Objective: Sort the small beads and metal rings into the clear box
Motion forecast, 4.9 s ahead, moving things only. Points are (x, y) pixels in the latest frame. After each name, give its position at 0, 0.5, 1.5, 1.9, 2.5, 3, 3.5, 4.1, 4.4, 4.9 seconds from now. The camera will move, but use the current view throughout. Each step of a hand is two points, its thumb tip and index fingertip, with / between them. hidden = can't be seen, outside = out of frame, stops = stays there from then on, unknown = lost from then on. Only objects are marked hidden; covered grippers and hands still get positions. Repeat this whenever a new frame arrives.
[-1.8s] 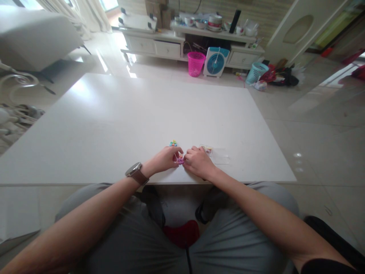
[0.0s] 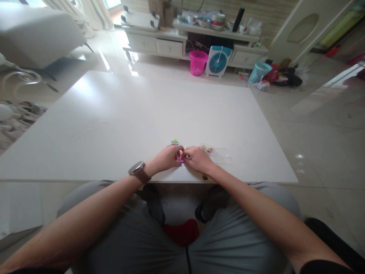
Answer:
left hand: (182, 162)/(183, 157) (182, 162)/(183, 157) (181, 161)/(182, 156) (178, 162)/(182, 152) (178, 163)/(182, 155) (182, 164)/(185, 159) (185, 162)/(185, 164) (178, 164)/(177, 165) (173, 166)/(176, 166) (173, 167)/(178, 165)
right hand: (183, 158)/(182, 160) (187, 161)/(184, 158) (184, 162)/(183, 156) (184, 165)/(183, 158) (184, 167)/(181, 160) (196, 156)/(193, 150) (197, 155)/(196, 151) (207, 149)/(205, 148) stops

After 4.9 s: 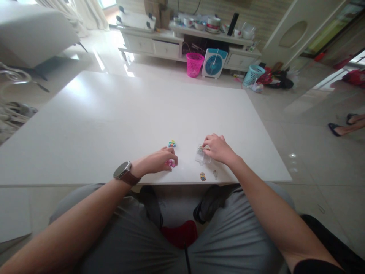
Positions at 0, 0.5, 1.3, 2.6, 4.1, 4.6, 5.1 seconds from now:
small metal ring: hidden hidden hidden (187, 150) (186, 149) (170, 149) (181, 155)
left hand: (171, 168)/(176, 166) (170, 165)/(172, 167) (172, 162)/(175, 161) (190, 151)/(188, 153) (190, 151)/(188, 154) (171, 149)/(170, 148) (179, 155)/(181, 156)
right hand: (204, 149)/(203, 150) (204, 149)/(204, 149) (203, 146)/(203, 149) (188, 150)/(189, 151) (188, 149)/(189, 150) (195, 145)/(194, 145) (196, 148)/(194, 148)

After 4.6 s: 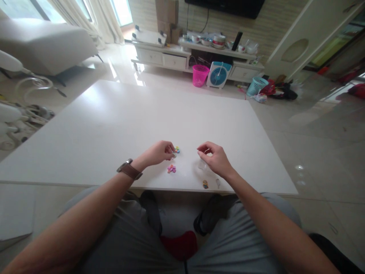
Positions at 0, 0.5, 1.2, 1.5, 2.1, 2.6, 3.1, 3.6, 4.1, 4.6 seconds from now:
small metal ring: (175, 155) (185, 161) hidden hidden hidden hidden hidden hidden hidden hidden
left hand: (176, 155)/(175, 154) (182, 161)/(184, 162) (184, 165)/(188, 164) (184, 164)/(188, 165) (197, 164)/(196, 155) (193, 157)/(191, 159) (193, 156)/(190, 160) (187, 155)/(187, 157) (191, 155)/(189, 157) (191, 154)/(188, 157)
right hand: (199, 152)/(198, 152) (200, 155)/(198, 155) (205, 156)/(205, 158) (205, 155)/(205, 158) (194, 158)/(194, 161) (192, 155)/(195, 158) (190, 158)/(192, 159) (191, 158)/(191, 159) (191, 155)/(192, 157) (193, 153)/(194, 155)

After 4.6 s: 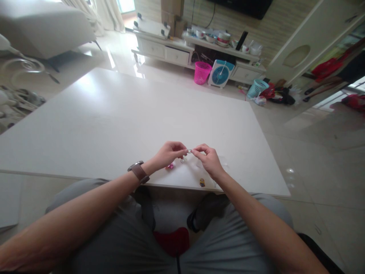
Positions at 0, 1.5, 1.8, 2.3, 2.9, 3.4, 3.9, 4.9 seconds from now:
small metal ring: (189, 151) (184, 159) (184, 159) hidden hidden hidden hidden hidden
small metal ring: hidden hidden hidden (196, 156) (191, 154) (192, 153) (191, 160) (189, 162)
small metal ring: hidden hidden hidden hidden hidden (189, 153) (184, 145) (187, 155)
left hand: (190, 152)/(187, 154) (181, 158)/(181, 160) (182, 159)/(181, 161) (192, 161)/(191, 159) (193, 155)/(188, 158) (191, 154)/(188, 157) (186, 146)/(184, 149) (189, 157)/(185, 161)
right hand: (192, 150)/(192, 153) (206, 154)/(202, 154) (206, 154)/(203, 155) (197, 154)/(195, 156) (193, 153)/(193, 155) (194, 152)/(195, 154) (191, 158)/(192, 159) (188, 157)/(187, 157)

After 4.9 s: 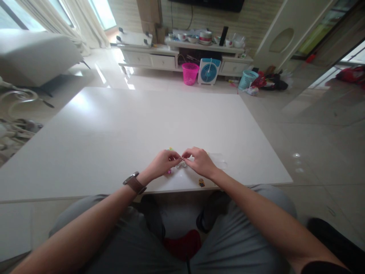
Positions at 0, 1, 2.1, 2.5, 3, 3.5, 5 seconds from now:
left hand: (184, 160)/(181, 164) (177, 162)/(180, 164) (178, 165)/(180, 167) (179, 165)/(181, 167) (188, 164)/(187, 157) (187, 161)/(186, 162) (182, 163)/(183, 164)
right hand: (184, 159)/(182, 160) (201, 147)/(200, 149) (202, 154)/(200, 155) (203, 156)/(200, 157) (194, 160)/(194, 161) (189, 161)/(189, 160) (207, 157)/(205, 159)

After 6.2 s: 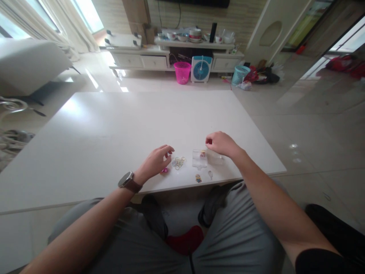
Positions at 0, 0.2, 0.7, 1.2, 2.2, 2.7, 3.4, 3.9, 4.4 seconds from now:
small metal ring: (203, 154) (203, 154) (202, 155) (190, 157) (177, 154) (178, 151) (180, 150) (184, 147) (183, 157)
small metal ring: hidden hidden hidden (190, 157) (176, 153) (176, 150) (177, 150) (172, 145) (171, 147)
left hand: (171, 156)/(175, 154) (171, 157)/(176, 156) (172, 158)/(177, 157) (182, 161)/(184, 160) (179, 154)/(179, 157) (178, 151)/(177, 154) (178, 151)/(178, 154) (172, 146)/(173, 148) (172, 147)/(174, 149)
right hand: (207, 144)/(206, 146) (206, 153)/(206, 153) (204, 154)/(203, 154) (193, 156)/(193, 158) (177, 158)/(180, 158) (179, 152)/(181, 154) (182, 150)/(183, 154) (187, 148)/(187, 150) (183, 153)/(183, 153)

